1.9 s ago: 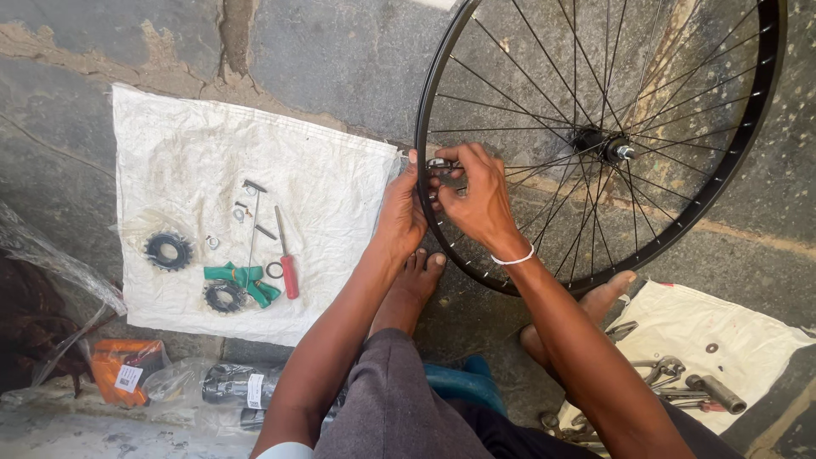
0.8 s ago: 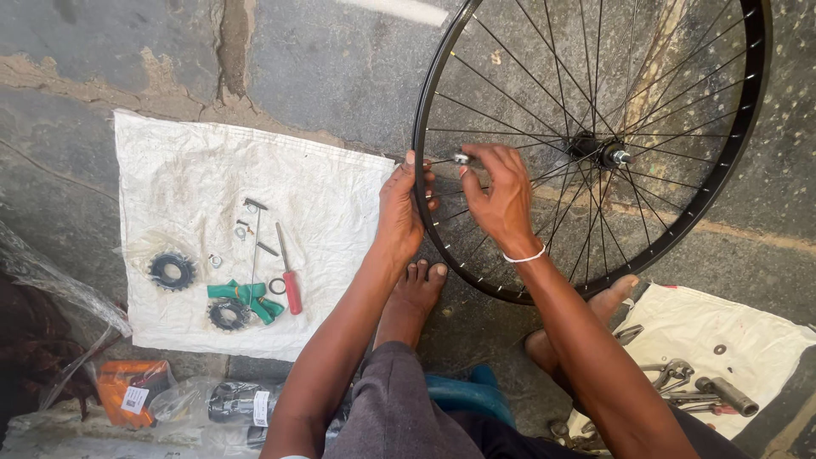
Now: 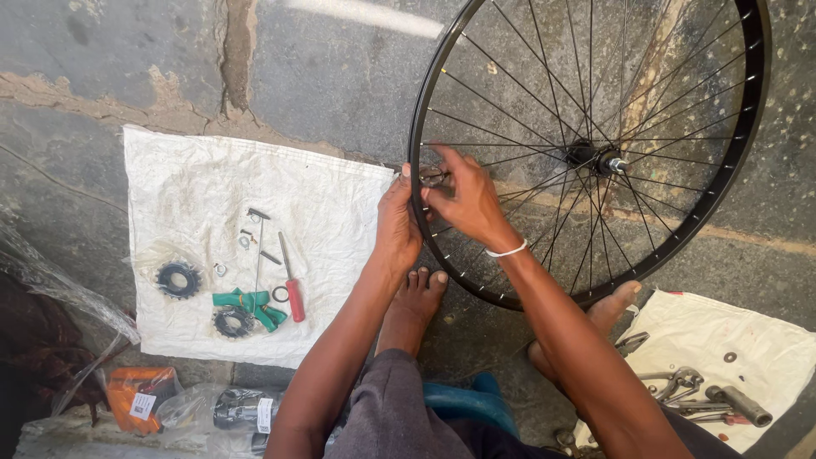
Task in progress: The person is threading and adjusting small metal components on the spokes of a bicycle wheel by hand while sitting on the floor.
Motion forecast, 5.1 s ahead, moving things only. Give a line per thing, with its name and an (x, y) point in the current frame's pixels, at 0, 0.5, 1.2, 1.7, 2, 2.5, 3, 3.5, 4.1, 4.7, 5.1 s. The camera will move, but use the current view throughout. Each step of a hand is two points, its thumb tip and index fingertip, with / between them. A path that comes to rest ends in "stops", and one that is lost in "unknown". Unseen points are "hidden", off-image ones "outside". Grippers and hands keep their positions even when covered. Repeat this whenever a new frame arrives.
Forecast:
small round metal spoke wrench: (432, 176) (429, 175) (469, 159) (430, 180) (431, 179) (434, 180) stops
right hand: (435, 194)/(438, 153) (435, 187)/(441, 167) (468, 175)/(475, 153) (439, 181)/(436, 173) (432, 187)/(436, 178) (441, 192)/(442, 160) (442, 192)/(447, 165) (436, 189)/(438, 174) (441, 194)/(435, 178) (436, 204)/(437, 178) (444, 194)/(447, 173)

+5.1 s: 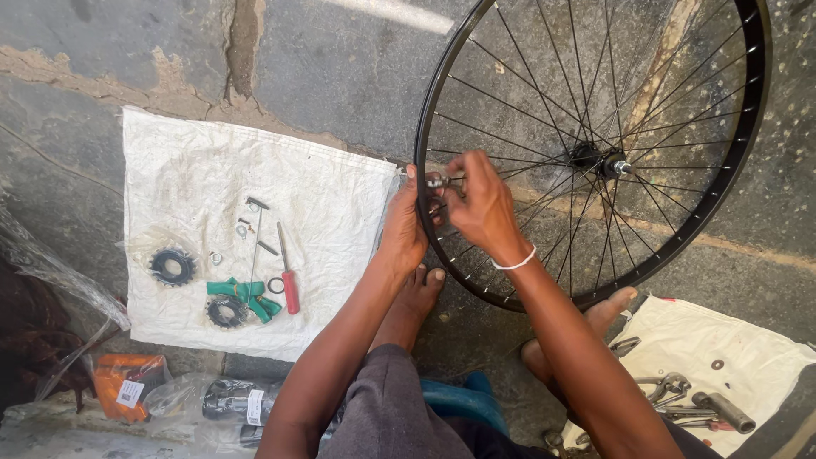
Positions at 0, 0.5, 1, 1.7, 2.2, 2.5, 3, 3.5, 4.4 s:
small round metal spoke wrench: (436, 182) (435, 181) (439, 181) (435, 180) (454, 199) (458, 180) (438, 180) (436, 183) (446, 187)
right hand: (445, 192)/(450, 171) (438, 200)/(437, 180) (447, 193)/(448, 175) (447, 192)/(444, 176) (450, 200)/(459, 185) (453, 183)/(460, 162) (439, 189)/(444, 163) (445, 190)/(444, 165) (452, 193)/(461, 173)

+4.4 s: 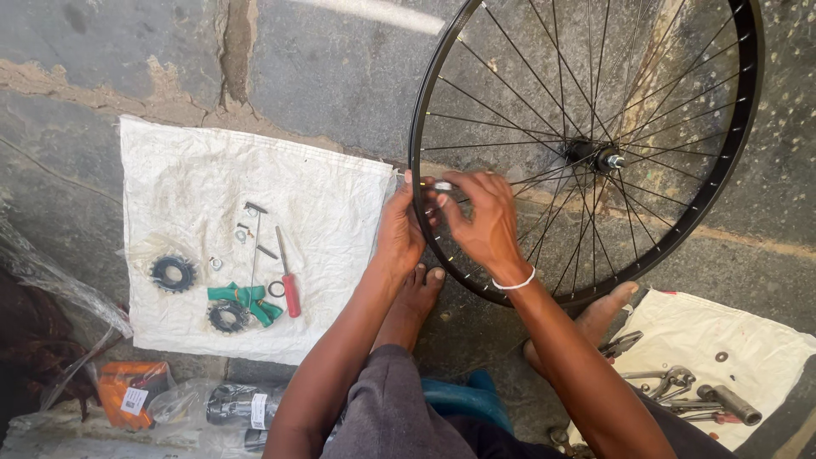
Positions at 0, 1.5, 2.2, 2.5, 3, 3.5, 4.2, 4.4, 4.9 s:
small round metal spoke wrench: (442, 186) (434, 183) (433, 181) (431, 185) (435, 179) (465, 172) (433, 176) stops
right hand: (449, 192)/(457, 172) (438, 192)/(437, 173) (438, 193)/(438, 173) (434, 198)/(434, 174) (439, 191)/(439, 173) (465, 183)/(472, 165) (434, 199)/(432, 173) (450, 188)/(444, 150) (434, 195)/(434, 175)

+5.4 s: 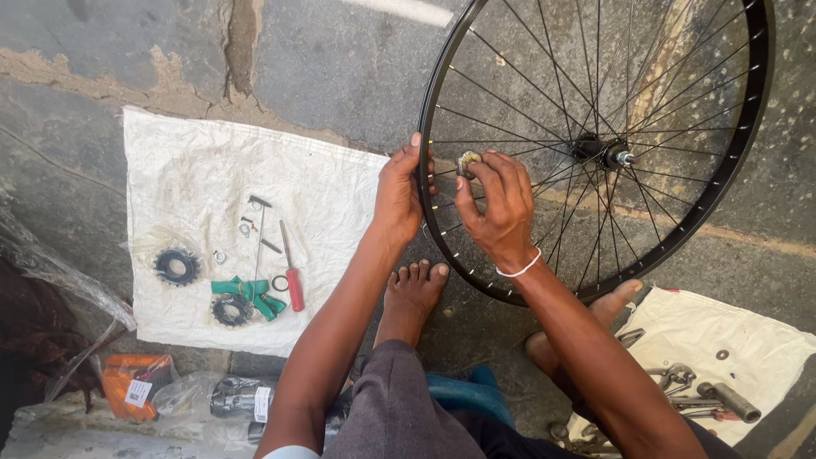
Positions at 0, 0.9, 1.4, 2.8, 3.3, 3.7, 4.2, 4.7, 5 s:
black spoked bicycle wheel: (600, 150) (598, 150) (599, 149) (614, 134) (614, 141) stops
small round metal spoke wrench: (469, 164) (436, 176) (437, 175) (456, 134) (454, 148) stops
left hand: (415, 134)/(426, 151) (413, 174)/(426, 177) (414, 171)/(426, 175) (432, 109)/(454, 131) (429, 134)/(449, 146) (426, 138)/(447, 143) (423, 139)/(442, 150) (430, 137)/(452, 143) (430, 140)/(450, 147)
right hand: (464, 178)/(476, 163) (438, 198)/(438, 176) (438, 181)/(440, 164) (451, 153)/(455, 113) (458, 159)/(462, 140) (463, 161)/(469, 142) (448, 170)/(451, 144) (456, 162)/(461, 146) (457, 161)/(461, 146)

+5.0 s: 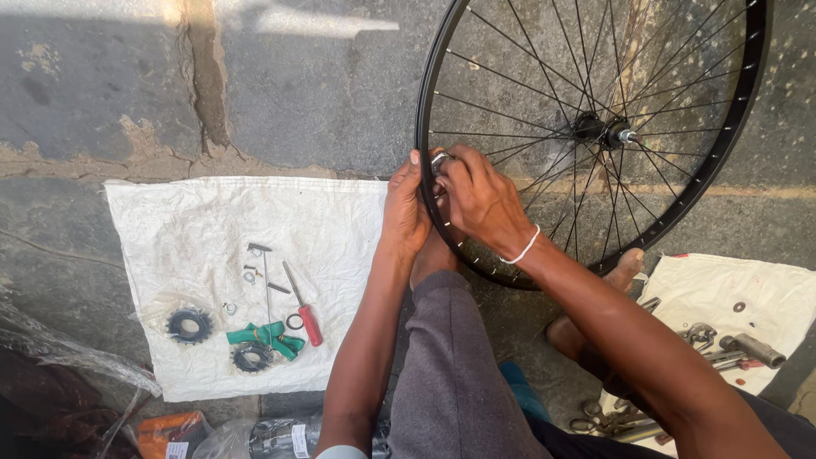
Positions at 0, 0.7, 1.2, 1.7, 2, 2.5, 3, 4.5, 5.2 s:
small round metal spoke wrench: (440, 162) (443, 159) (467, 169) (447, 170) (444, 168) (442, 171) (442, 168) (461, 164) (449, 172)
right hand: (444, 176)/(446, 160) (443, 177)/(448, 162) (467, 185)/(473, 168) (456, 186)/(455, 155) (447, 182)/(449, 162) (451, 177)/(443, 151) (459, 174)/(452, 159) (458, 176)/(461, 151) (446, 190)/(447, 160)

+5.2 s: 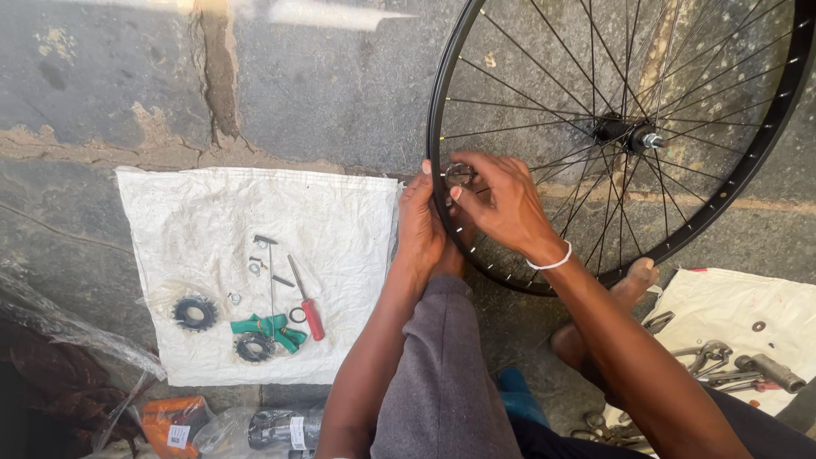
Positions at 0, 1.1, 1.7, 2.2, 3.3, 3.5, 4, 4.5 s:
small round metal spoke wrench: (458, 173) (449, 171) (452, 174) (450, 174) (481, 154) (457, 163) stops
right hand: (454, 192)/(456, 162) (458, 173)/(458, 167) (463, 190)/(460, 152) (455, 183)/(450, 166) (480, 176)/(485, 150) (462, 186)/(459, 152) (449, 183)/(449, 160) (472, 177)/(466, 137)

